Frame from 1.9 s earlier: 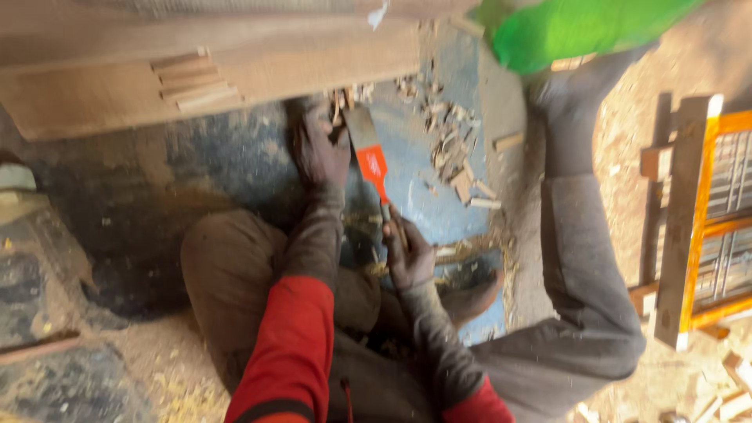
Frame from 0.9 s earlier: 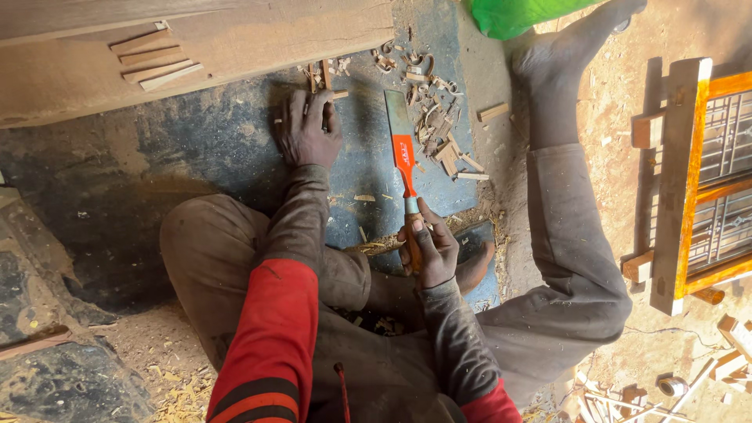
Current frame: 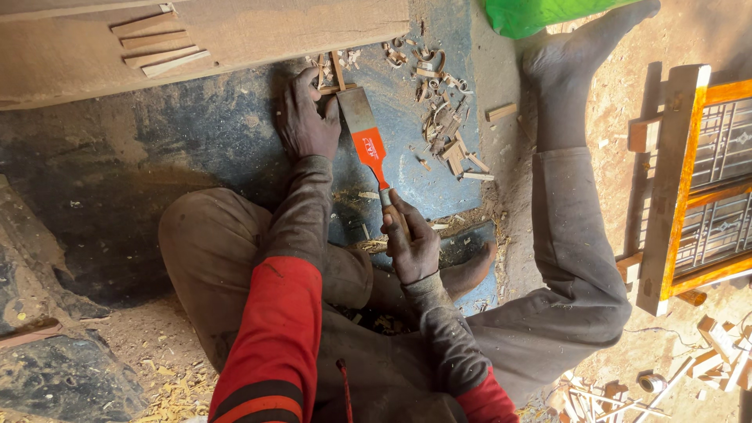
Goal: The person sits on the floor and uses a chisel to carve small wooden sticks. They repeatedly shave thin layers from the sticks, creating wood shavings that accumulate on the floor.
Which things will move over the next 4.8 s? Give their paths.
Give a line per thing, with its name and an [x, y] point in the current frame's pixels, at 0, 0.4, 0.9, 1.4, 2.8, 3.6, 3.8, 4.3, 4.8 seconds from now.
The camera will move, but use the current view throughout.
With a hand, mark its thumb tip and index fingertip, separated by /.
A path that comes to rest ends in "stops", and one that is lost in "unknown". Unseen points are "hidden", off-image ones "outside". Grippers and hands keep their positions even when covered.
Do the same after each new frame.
chisel with orange blade and wooden handle: [378, 174] [378, 176] [375, 159] [369, 159] [412, 181] [386, 178] [382, 174] stops
short pale wooden strip: [334, 89] [330, 94] [328, 75] [328, 100] [346, 93] [343, 91] [338, 90] [332, 93] hidden
left hand: [336, 105]/[313, 71] [339, 103]/[308, 68] [340, 106]/[306, 82] [338, 111]/[307, 80] [336, 103]/[331, 101] [342, 101]/[324, 74] [344, 104]/[326, 73] [339, 97]/[316, 66] [341, 95]/[313, 70]
right hand: [386, 216]/[393, 192] [386, 215]/[392, 192] [386, 226]/[390, 202] [380, 201]/[385, 179] [422, 225]/[424, 203] [394, 220]/[400, 194] [390, 217]/[398, 191] [387, 210]/[393, 186] [384, 218]/[391, 193]

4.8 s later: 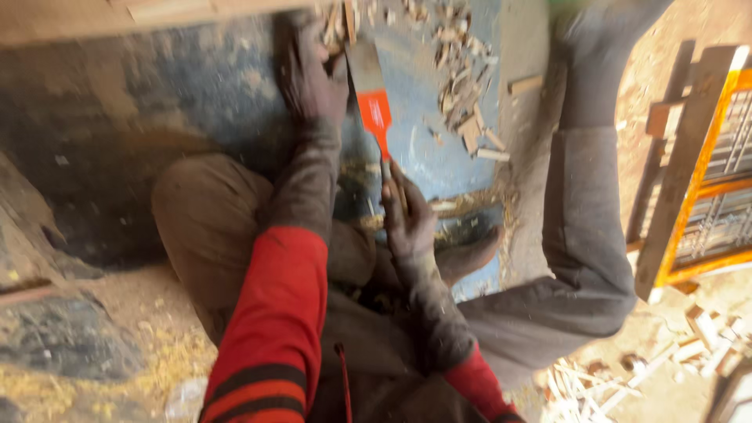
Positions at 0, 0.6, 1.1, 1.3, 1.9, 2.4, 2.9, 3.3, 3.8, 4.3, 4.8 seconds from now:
chisel with orange blade and wooden handle: [382, 141] [375, 138] [369, 105] [398, 134] [412, 144] [400, 143] [379, 141] [380, 142] [369, 142] [371, 151] [359, 108]
small brown wooden stick: [350, 24] [350, 24] [350, 24] [350, 24] [337, 29] stops
left hand: [340, 62]/[311, 32] [344, 73]/[318, 43] [341, 71]/[316, 39] [342, 60]/[322, 42] [334, 59]/[331, 56] [338, 57]/[328, 46] [338, 61]/[323, 29] [340, 63]/[322, 25] [335, 56]/[317, 24] [333, 53]/[315, 21] [332, 58]/[310, 27]
right hand: [384, 192]/[391, 166] [381, 189]/[386, 163] [378, 172]/[383, 148] [410, 175]/[403, 152] [418, 191]/[420, 167] [407, 188]/[410, 166] [387, 187]/[393, 164] [384, 186]/[391, 163] [375, 182]/[381, 158] [373, 170]/[379, 145] [369, 145]/[376, 121]

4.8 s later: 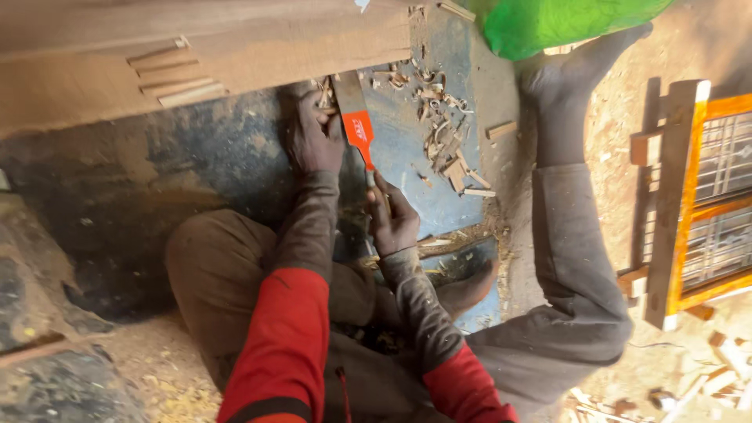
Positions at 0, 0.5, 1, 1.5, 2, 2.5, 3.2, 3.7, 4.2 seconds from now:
chisel with orange blade and wooden handle: [365, 156] [411, 206] [402, 199] [383, 180] [379, 180] [376, 167] [407, 184] [441, 245] [438, 254]
small brown wooden stick: [346, 93] [343, 95] [347, 95] [343, 86] [343, 86] [343, 86] [343, 86] [323, 123] [206, 87]
left hand: [341, 114]/[322, 91] [336, 111]/[333, 106] [345, 117]/[336, 117] [343, 115]/[335, 114] [342, 110]/[335, 112] [341, 111]/[333, 114] [337, 110]/[330, 113] [297, 135]/[289, 126] [178, 90]/[170, 86]
right hand: [375, 187]/[381, 166] [420, 246]/[420, 223] [411, 239]/[413, 218] [393, 220]/[397, 199] [383, 207]/[389, 186] [382, 206]/[388, 185] [422, 222]/[417, 199] [450, 291]/[448, 267] [449, 294]/[446, 270]

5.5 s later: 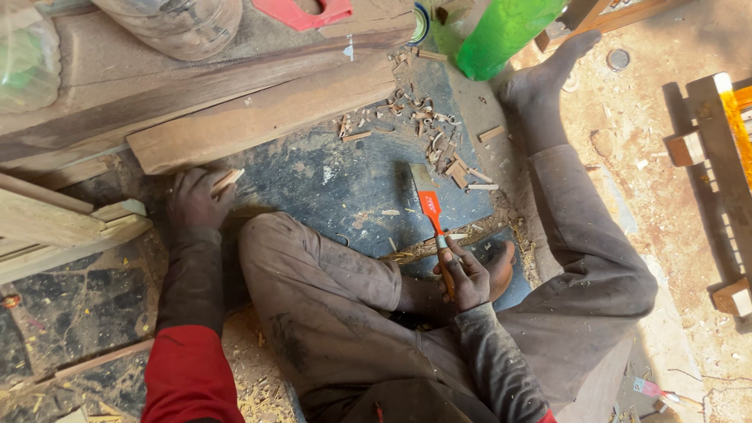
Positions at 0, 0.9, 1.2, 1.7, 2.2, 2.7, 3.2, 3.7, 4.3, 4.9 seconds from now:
chisel with orange blade and wooden handle: [436, 224] [590, 235] [582, 234] [585, 236] [563, 229] [556, 228] [555, 225] [551, 226] [456, 221] [393, 186]
bunch of thin wooden sticks: [223, 181] [226, 216] stops
small brown wooden stick: hidden hidden hidden hidden [382, 144] [353, 128] stops
left hand: [232, 188]/[220, 175] [303, 168]/[301, 157] [444, 186]/[441, 177] [478, 168]/[475, 163] [376, 155]/[367, 146] [349, 134]/[339, 133] [361, 154]/[343, 142] [348, 152]/[339, 145] [362, 151]/[341, 146] [356, 147]/[345, 144]
right hand: [448, 255]/[448, 239] [521, 257]/[531, 244] [530, 252]/[531, 252] [540, 255]/[539, 252] [518, 256]/[519, 253] [514, 254]/[514, 254] [515, 251]/[515, 252] [514, 253]/[515, 253] [452, 262]/[471, 234] [405, 216]/[407, 200]

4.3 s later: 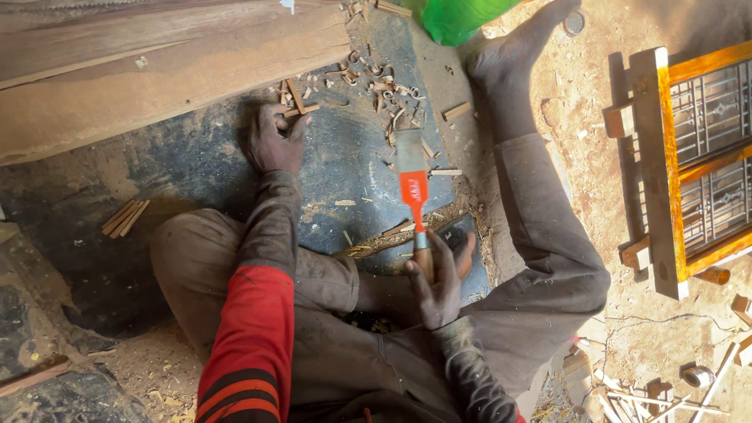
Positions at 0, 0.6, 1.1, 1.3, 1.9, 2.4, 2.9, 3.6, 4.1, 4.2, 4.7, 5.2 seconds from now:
chisel with orange blade and wooden handle: [417, 216] [346, 172] [344, 171] [345, 174] [343, 165] [346, 172] [334, 127] [387, 181] [373, 180] [372, 179] [371, 177] [381, 172]
short pale wooden strip: [301, 110] [299, 106] hidden hidden hidden hidden hidden [310, 98] stops
small brown wooden stick: [296, 96] [296, 96] [296, 96] [296, 96] [296, 96] [296, 96] [296, 90] [295, 80] [295, 83] [295, 83] [296, 82] [231, 109]
left hand: [310, 119]/[283, 111] [303, 112]/[288, 109] [305, 114]/[290, 111] [305, 113]/[291, 110] [306, 106]/[292, 107] [308, 94]/[293, 93] [308, 103]/[292, 106] [302, 102]/[294, 98] [306, 110]/[302, 103] [308, 110]/[304, 105] [307, 108]/[305, 102] [243, 126]/[234, 123]
right hand: [410, 264]/[432, 231] [358, 211]/[362, 188] [357, 209]/[363, 191] [358, 204]/[362, 185] [355, 202]/[359, 184] [354, 186]/[358, 169] [351, 186]/[354, 168] [399, 220]/[396, 199] [386, 217]/[385, 197] [385, 217]/[385, 197] [383, 215]/[384, 196] [389, 209]/[391, 190]

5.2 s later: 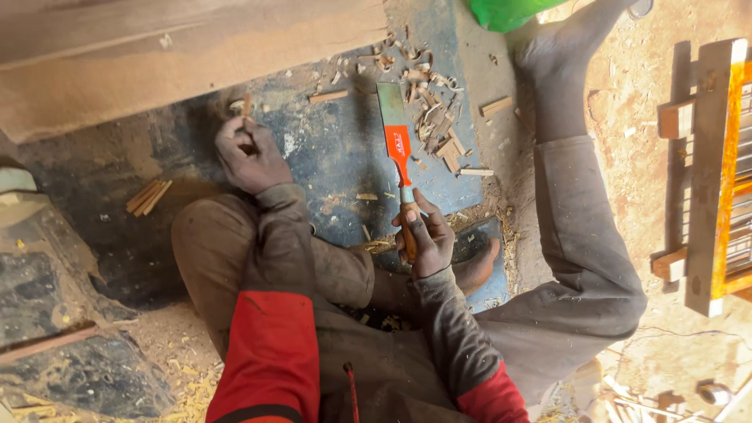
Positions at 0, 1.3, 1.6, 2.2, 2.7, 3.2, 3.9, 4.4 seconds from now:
chisel with orange blade and wooden handle: [403, 173] [396, 170] [387, 172] [374, 169] [370, 167] [367, 166] [380, 171] [391, 170]
small brown wooden stick: [247, 108] [309, 74] [309, 74] [309, 74] [309, 74] [309, 74] [309, 74] [306, 67]
left hand: [259, 121]/[249, 119] [321, 100]/[301, 94] [325, 96]/[303, 90] [327, 99]/[308, 92] [327, 91]/[307, 83] [326, 89]/[303, 81] [328, 89]/[306, 82] [325, 95]/[319, 88]
right hand: [410, 213]/[413, 191] [406, 209]/[409, 189] [396, 212]/[402, 189] [389, 206]/[390, 189] [383, 202]/[386, 183] [373, 180]/[375, 163] [397, 202]/[385, 180] [405, 213]/[405, 190]

